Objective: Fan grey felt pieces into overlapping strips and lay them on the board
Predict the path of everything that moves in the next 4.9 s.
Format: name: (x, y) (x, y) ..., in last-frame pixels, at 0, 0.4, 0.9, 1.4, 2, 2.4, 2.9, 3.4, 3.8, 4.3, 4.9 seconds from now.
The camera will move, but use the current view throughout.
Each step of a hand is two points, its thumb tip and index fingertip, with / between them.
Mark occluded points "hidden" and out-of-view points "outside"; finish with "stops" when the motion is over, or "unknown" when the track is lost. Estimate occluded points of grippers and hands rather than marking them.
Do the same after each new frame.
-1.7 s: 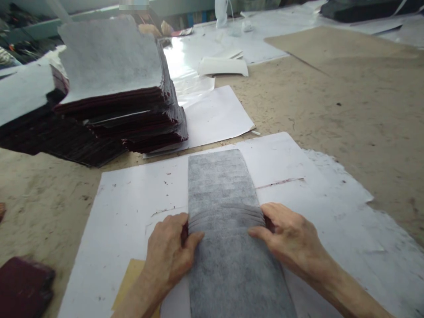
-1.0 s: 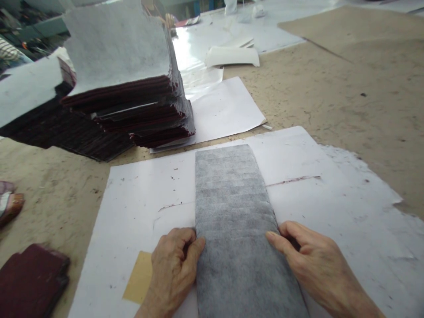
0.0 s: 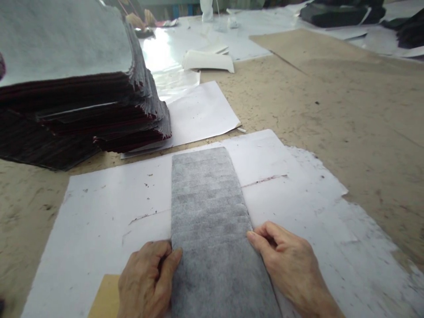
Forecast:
fanned strip of grey felt pieces: (213, 237) (211, 238) (213, 246) (215, 245) (213, 245) (214, 244) (213, 245) stops
left hand: (176, 249)/(169, 265) (176, 248)/(170, 263) (175, 248)/(180, 220) (177, 254)/(167, 265) (174, 262)/(163, 285) (174, 261)/(164, 285) (175, 261)/(166, 279) (173, 257)/(178, 231) (174, 262)/(167, 269) (174, 261)/(165, 279) (173, 264)/(164, 284)
right hand: (250, 231)/(260, 249) (249, 229)/(258, 246) (245, 234)/(240, 215) (244, 237)/(257, 244) (247, 241)/(263, 259) (247, 242)/(263, 258) (251, 238)/(259, 253) (246, 239)/(239, 222) (245, 243)/(258, 251) (247, 240)/(260, 256) (246, 244)/(259, 256)

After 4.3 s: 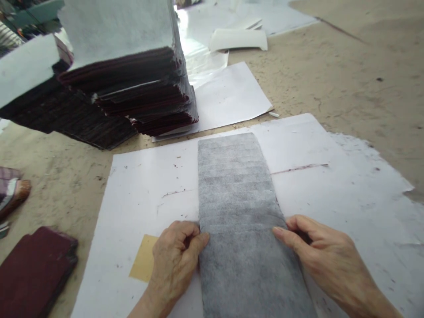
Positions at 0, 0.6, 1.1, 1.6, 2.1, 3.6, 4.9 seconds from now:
left hand: (203, 233)/(195, 247) (202, 236)/(195, 250) (203, 234)/(194, 250) (204, 234)/(196, 244) (214, 239)/(210, 217) (203, 239)/(195, 257) (242, 274)/(237, 232)
right hand: (278, 225)/(291, 242) (277, 227)/(290, 241) (280, 227)/(294, 245) (279, 227)/(291, 240) (275, 235)/(270, 218) (278, 237)/(295, 255) (259, 267)/(270, 231)

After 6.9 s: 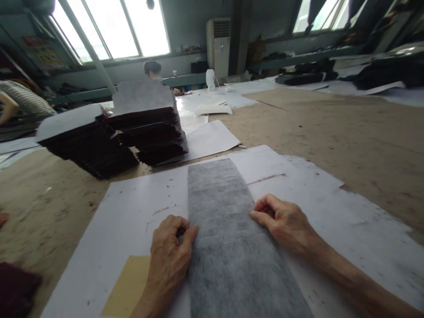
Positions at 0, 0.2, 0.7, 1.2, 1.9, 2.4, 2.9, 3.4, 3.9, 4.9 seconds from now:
fanned strip of grey felt pieces: (227, 231) (228, 230) (225, 232) (227, 235) (228, 236) (232, 243) (235, 251) (232, 251) (230, 249) (232, 247)
left hand: (195, 224)/(190, 235) (197, 224)/(191, 235) (193, 227)/(190, 211) (194, 225)/(189, 220) (190, 219)/(188, 226) (231, 263)/(224, 218) (188, 247)/(186, 228) (198, 258)/(196, 241) (199, 257)/(192, 257) (196, 252)/(183, 267)
right hand: (254, 212)/(257, 213) (255, 212)/(255, 209) (251, 212)/(249, 200) (253, 209)/(262, 216) (253, 207)/(259, 214) (242, 250)/(233, 213) (265, 221)/(258, 213) (258, 245)/(256, 231) (261, 246)/(264, 236) (260, 235)/(278, 248)

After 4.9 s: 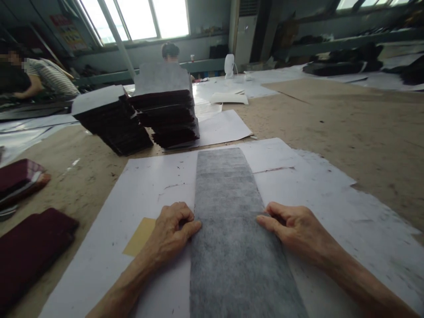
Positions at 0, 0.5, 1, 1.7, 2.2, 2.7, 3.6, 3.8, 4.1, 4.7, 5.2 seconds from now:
left hand: (199, 220)/(188, 230) (198, 221)/(190, 231) (199, 222)/(191, 231) (198, 222)/(191, 229) (202, 230)/(200, 222) (199, 225)/(187, 235) (198, 226)/(189, 234) (199, 226)/(188, 235) stops
right hand: (259, 215)/(273, 228) (257, 217)/(270, 228) (263, 217)/(275, 229) (263, 218)/(274, 224) (258, 229)/(261, 220) (262, 221)/(285, 236) (262, 226)/(283, 236) (264, 227)/(283, 237) (269, 229)/(284, 240) stops

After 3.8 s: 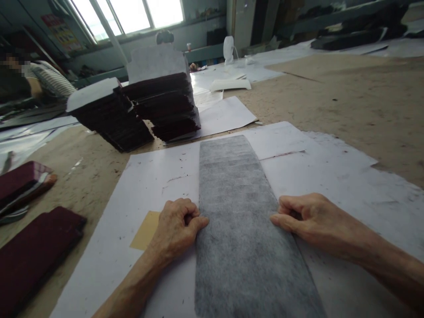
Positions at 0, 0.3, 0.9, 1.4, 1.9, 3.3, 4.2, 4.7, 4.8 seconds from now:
fanned strip of grey felt pieces: (240, 212) (237, 211) (238, 212) (237, 212) (239, 206) (236, 210) (241, 224) (240, 216) (240, 215)
left hand: (203, 217)/(193, 226) (205, 216)/(192, 226) (204, 216)/(194, 227) (202, 217)/(192, 229) (222, 238)/(238, 209) (268, 306)/(260, 226) (262, 301)/(260, 230) (254, 283)/(254, 227) (230, 239)/(231, 207)
right hand: (272, 215)/(294, 224) (278, 216)/(295, 226) (279, 218)/(293, 226) (277, 216)/(296, 225) (283, 216)/(282, 209) (253, 186)/(253, 177) (273, 214)/(274, 197) (258, 197)/(251, 174) (258, 196)/(254, 180)

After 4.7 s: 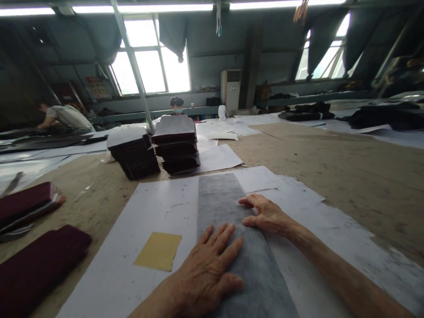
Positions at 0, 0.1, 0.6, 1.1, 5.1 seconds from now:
fanned strip of grey felt pieces: (231, 235) (231, 235) (230, 233) (228, 226) hidden
left hand: (241, 281)/(241, 241) (223, 251)/(224, 226) (210, 223)/(204, 214) (202, 212)/(194, 222) unknown
right hand: (245, 221)/(238, 203) (244, 220)/(241, 208) (245, 221)/(249, 220) (248, 213)/(261, 223) unknown

